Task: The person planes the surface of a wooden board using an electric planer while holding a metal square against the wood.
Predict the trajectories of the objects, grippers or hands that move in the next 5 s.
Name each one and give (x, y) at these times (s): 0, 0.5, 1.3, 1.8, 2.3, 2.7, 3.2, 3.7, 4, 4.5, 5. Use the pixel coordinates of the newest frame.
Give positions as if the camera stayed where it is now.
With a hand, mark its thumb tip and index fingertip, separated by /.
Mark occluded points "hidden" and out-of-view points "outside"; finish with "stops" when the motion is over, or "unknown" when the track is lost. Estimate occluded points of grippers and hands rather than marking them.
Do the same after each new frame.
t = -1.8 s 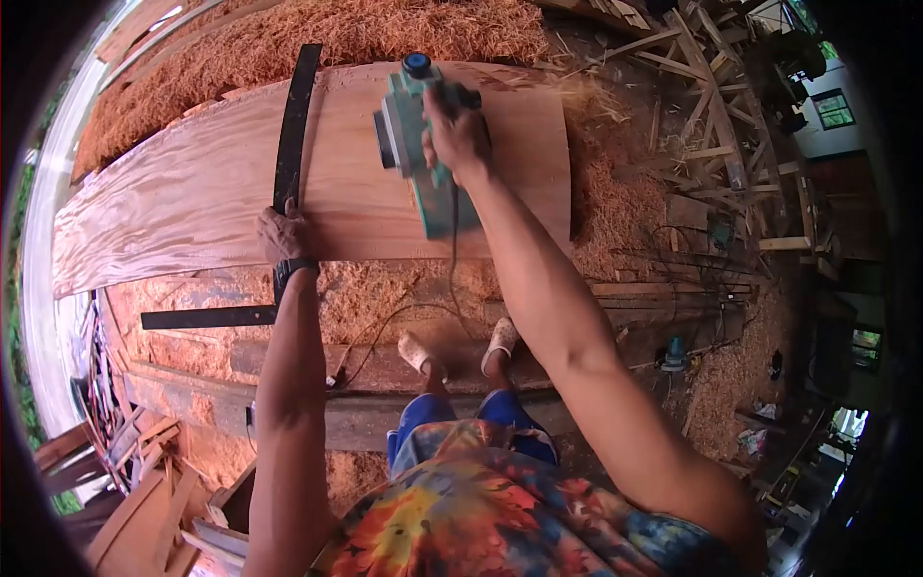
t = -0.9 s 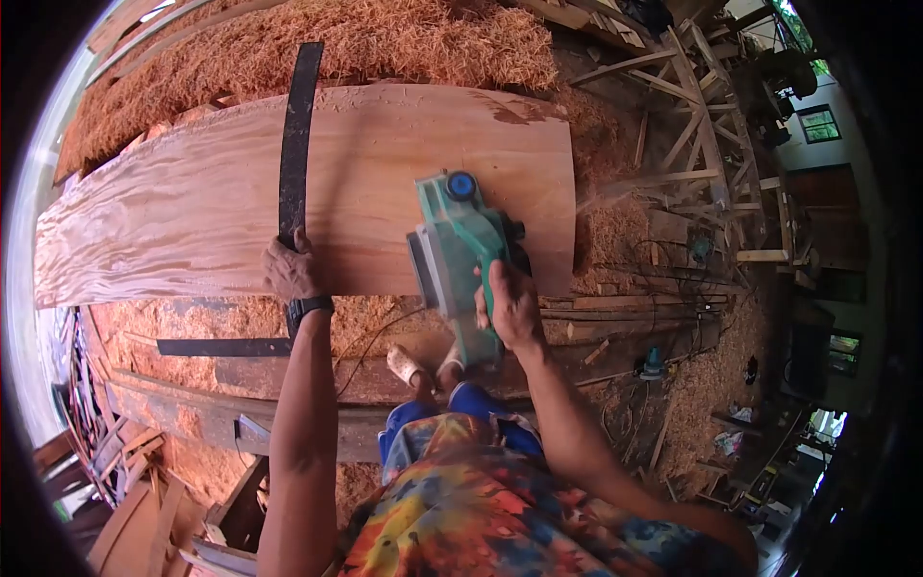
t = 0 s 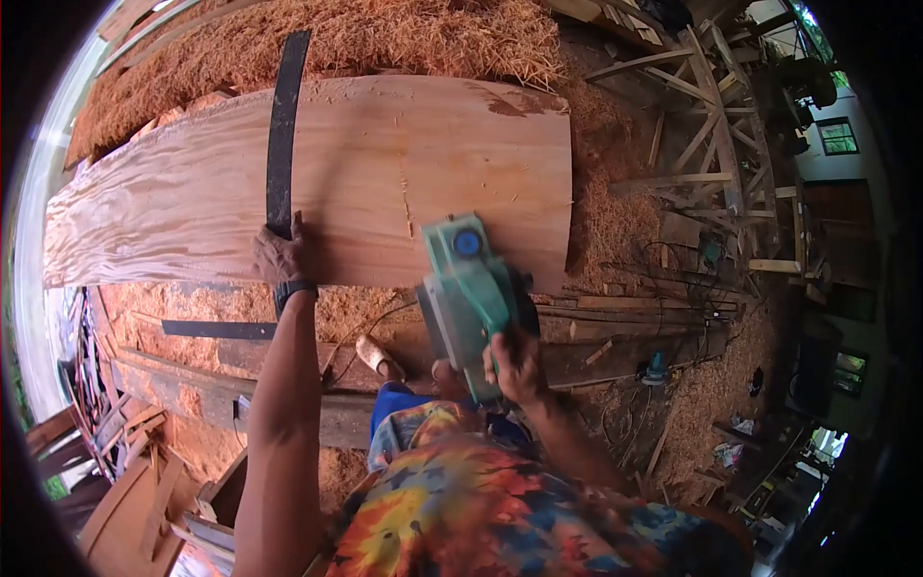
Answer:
green electric planer: (473, 300) (448, 215) (478, 294) (466, 227) (447, 123) (477, 298) (468, 289) (473, 163) (468, 119) (411, 302) (373, 237)
black L-shaped metal square: (278, 202) (281, 199) (278, 200) (278, 201) (279, 200) (279, 200) (278, 200) (279, 201) (279, 205) (280, 201) (214, 204)
left hand: (298, 214)/(267, 231) (299, 218)/(267, 230) (297, 215)/(265, 229) (298, 218)/(266, 230) (297, 215)/(266, 228) (296, 214)/(264, 229) (297, 215)/(264, 230) (297, 216)/(266, 229) (297, 215)/(268, 229) (298, 216)/(268, 229) (231, 216)/(211, 233)
right hand: (495, 333)/(488, 344) (475, 212)/(461, 231) (506, 322)/(494, 329) (496, 237)/(485, 254) (473, 79)/(459, 108) (499, 328)/(493, 340) (488, 327)/(481, 334) (513, 140)/(496, 165) (502, 74)/(483, 102) (434, 331)/(424, 335) (388, 235)/(389, 257)

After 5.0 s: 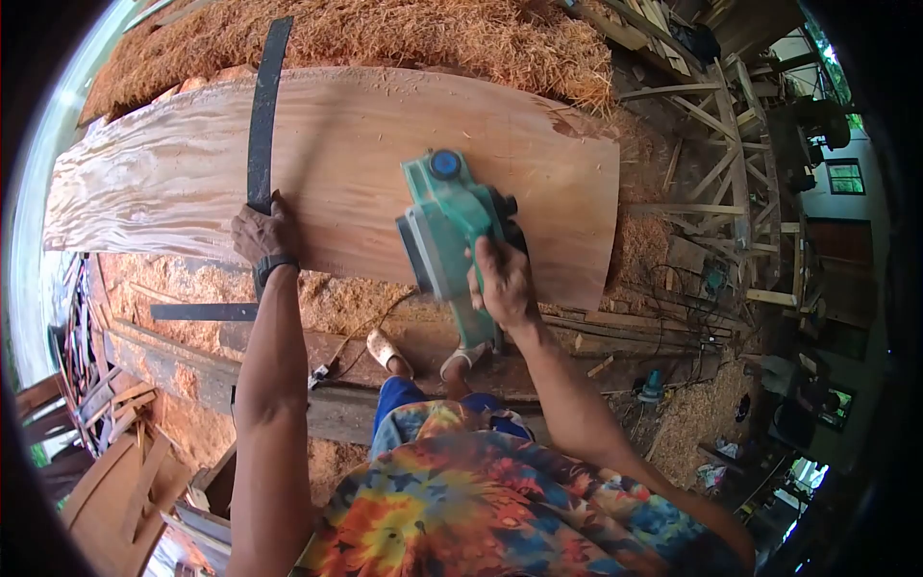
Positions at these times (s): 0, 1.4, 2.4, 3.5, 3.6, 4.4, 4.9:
green electric planer: (459, 239) (420, 143) (473, 229) (498, 287) (496, 271) (500, 247) (513, 235)
right hand: (479, 241)/(470, 261) (439, 104)/(432, 141) (509, 233)/(491, 252) (530, 320)/(512, 326) (529, 295)/(510, 305) (537, 248)/(513, 266) (554, 245)/(527, 259)

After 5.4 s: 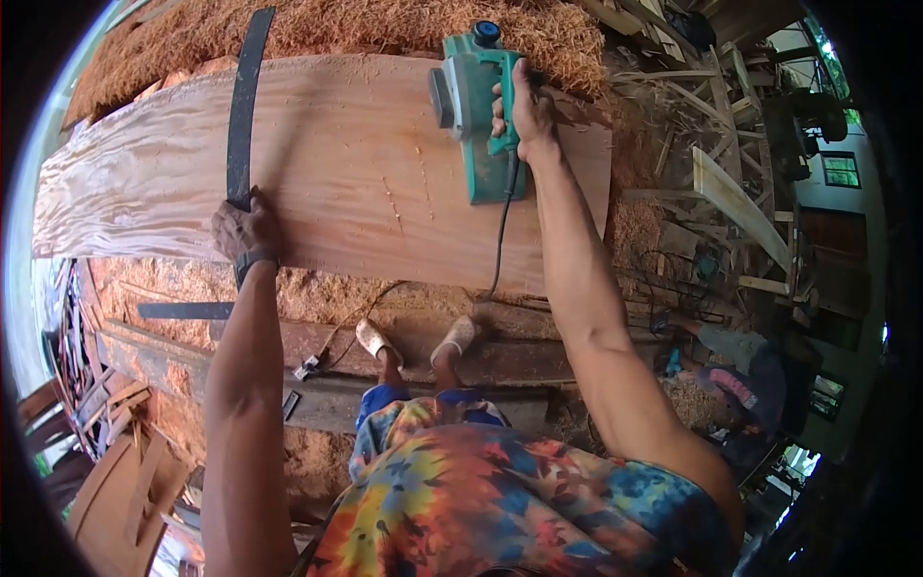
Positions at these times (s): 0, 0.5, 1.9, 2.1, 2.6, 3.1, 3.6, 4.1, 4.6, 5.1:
green electric planer: (482, 107) (464, 311) (456, 303) (467, 310) (435, 207) (427, 145) (505, 296) (474, 135) (415, 259) (360, 256)
black L-shaped metal square: (238, 176) (239, 177) (238, 175) (238, 175) (239, 175) (237, 176) (238, 174) (237, 176) (238, 178) (189, 186)
left hand: (255, 189)/(229, 204) (255, 191)/(229, 205) (256, 188)/(229, 203) (256, 190)/(231, 205) (254, 191)/(230, 206) (256, 190)/(230, 206) (256, 189)/(231, 206) (253, 190)/(228, 205) (253, 193)/(231, 206) (199, 200)/(186, 217)
right hand: (523, 62)/(499, 91) (494, 352)/(475, 350) (484, 336)/(474, 339) (497, 358)/(480, 349) (460, 213)/(448, 233) (438, 113)/(439, 136) (545, 339)/(523, 334) (510, 105)/(493, 132) (449, 269)/(428, 281) (383, 265)/(379, 277)

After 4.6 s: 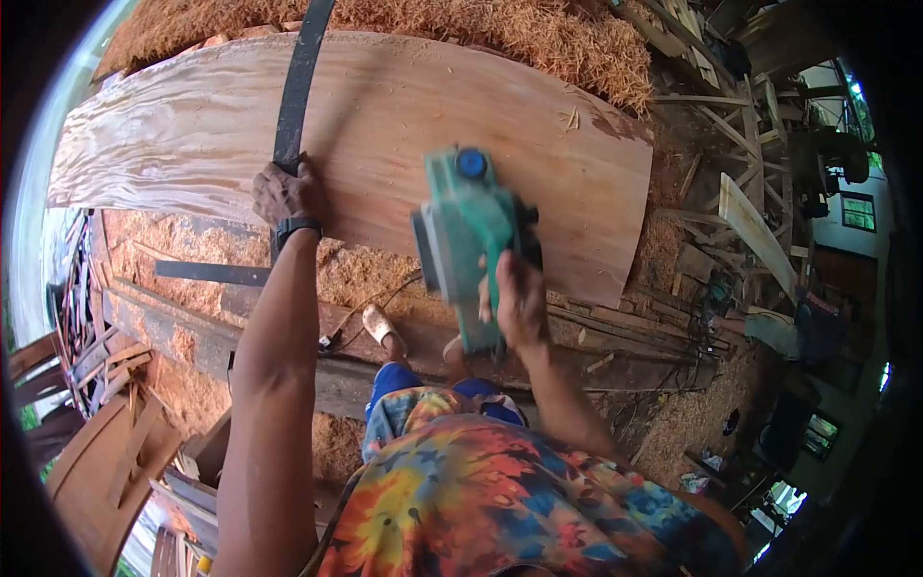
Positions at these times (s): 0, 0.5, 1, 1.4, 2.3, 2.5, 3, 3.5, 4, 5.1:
green electric planer: (473, 242) (419, 233) (382, 148) (414, 265) (388, 100) (416, 176) (450, 262) (412, 139) (438, 188) (452, 85)
black L-shaped metal square: (287, 141) (231, 144) stops
left hand: (302, 159)/(275, 170) (240, 160)/(223, 176) (236, 159)/(217, 173) stops
right hand: (509, 256)/(481, 266) (445, 243)/(433, 257) (400, 100)/(399, 134) (454, 297)/(437, 302) (409, 58)/(401, 93) (441, 157)/(428, 185) (481, 313)/(464, 307) (450, 119)/(431, 148) (468, 183)/(455, 206) (478, 41)/(466, 69)

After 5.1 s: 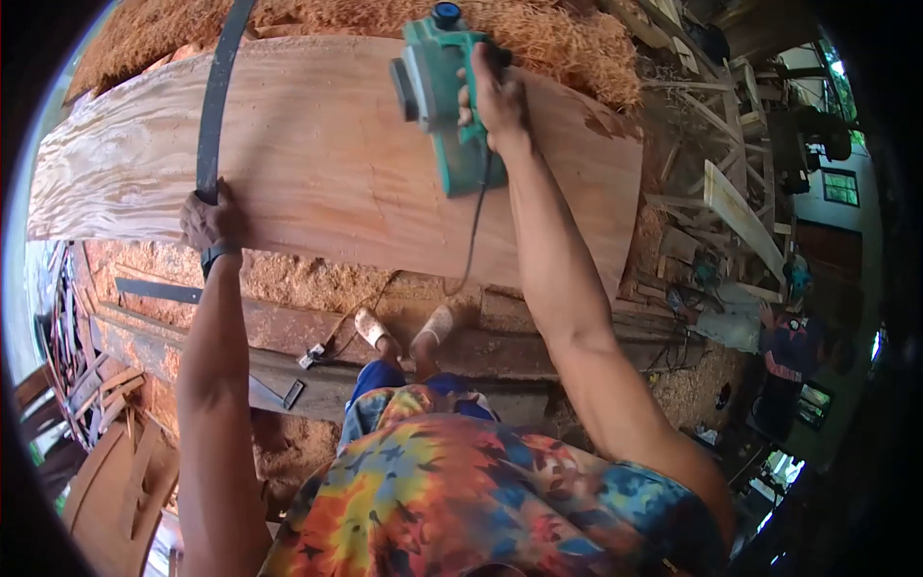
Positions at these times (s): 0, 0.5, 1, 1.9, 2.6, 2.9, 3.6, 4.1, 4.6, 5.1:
green electric planer: (450, 95) (513, 296) (499, 219) (575, 318) (614, 352) (622, 346) (637, 341) (628, 339) (579, 343) (559, 345)
black L-shaped metal square: (206, 167) (206, 163) (206, 165) (211, 165) (465, 183) (489, 188) (462, 182) (359, 181) (213, 167) (218, 162)
left hand: (220, 180)/(199, 196) (220, 178)/(198, 196) (222, 179)/(197, 198) (220, 178)/(197, 193) (452, 213)/(444, 201) (489, 212)/(470, 204) (465, 197)/(444, 190) (367, 198)/(339, 202) (215, 185)/(204, 187) (217, 182)/(210, 180)
right hand: (478, 49)/(463, 77) (551, 345)/(524, 333) (543, 245)/(514, 246) (625, 330)/(600, 318) (618, 368)/(604, 359) (623, 366)/(611, 354) (638, 366)/(622, 351) (637, 366)/(617, 349) (616, 365)/(592, 354) (602, 370)/(575, 356)

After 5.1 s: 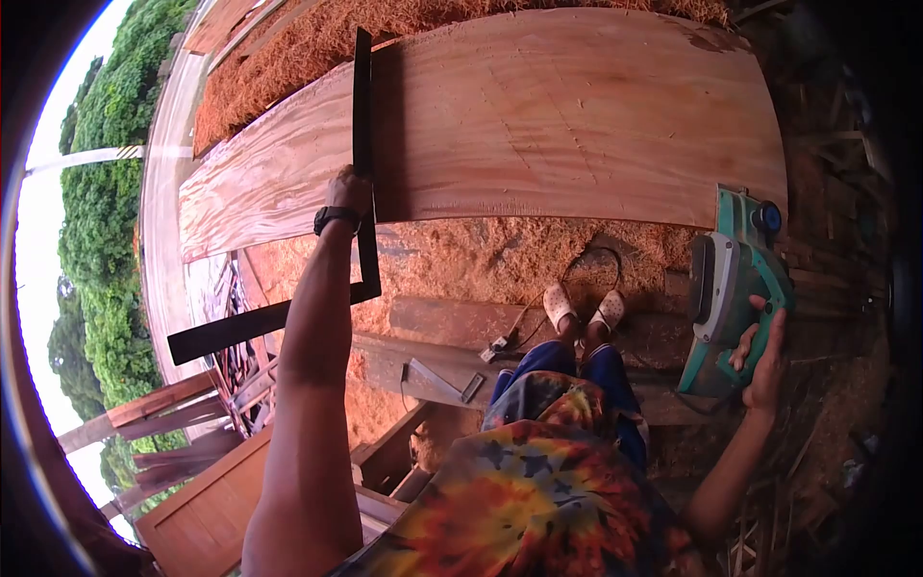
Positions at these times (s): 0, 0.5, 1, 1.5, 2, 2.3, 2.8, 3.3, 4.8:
green electric planer: (737, 286) (697, 293) (539, 234) (470, 155) (458, 119) (509, 207) (479, 139) (463, 112) (560, 180)
right hand: (784, 311)/(755, 299) (739, 319)/(708, 311) (559, 269)/(553, 274) (488, 150)/(493, 178) (460, 90)/(469, 121) (542, 225)/(536, 240) (505, 137)/(502, 164) (467, 80)/(480, 113) (583, 201)/(581, 198)

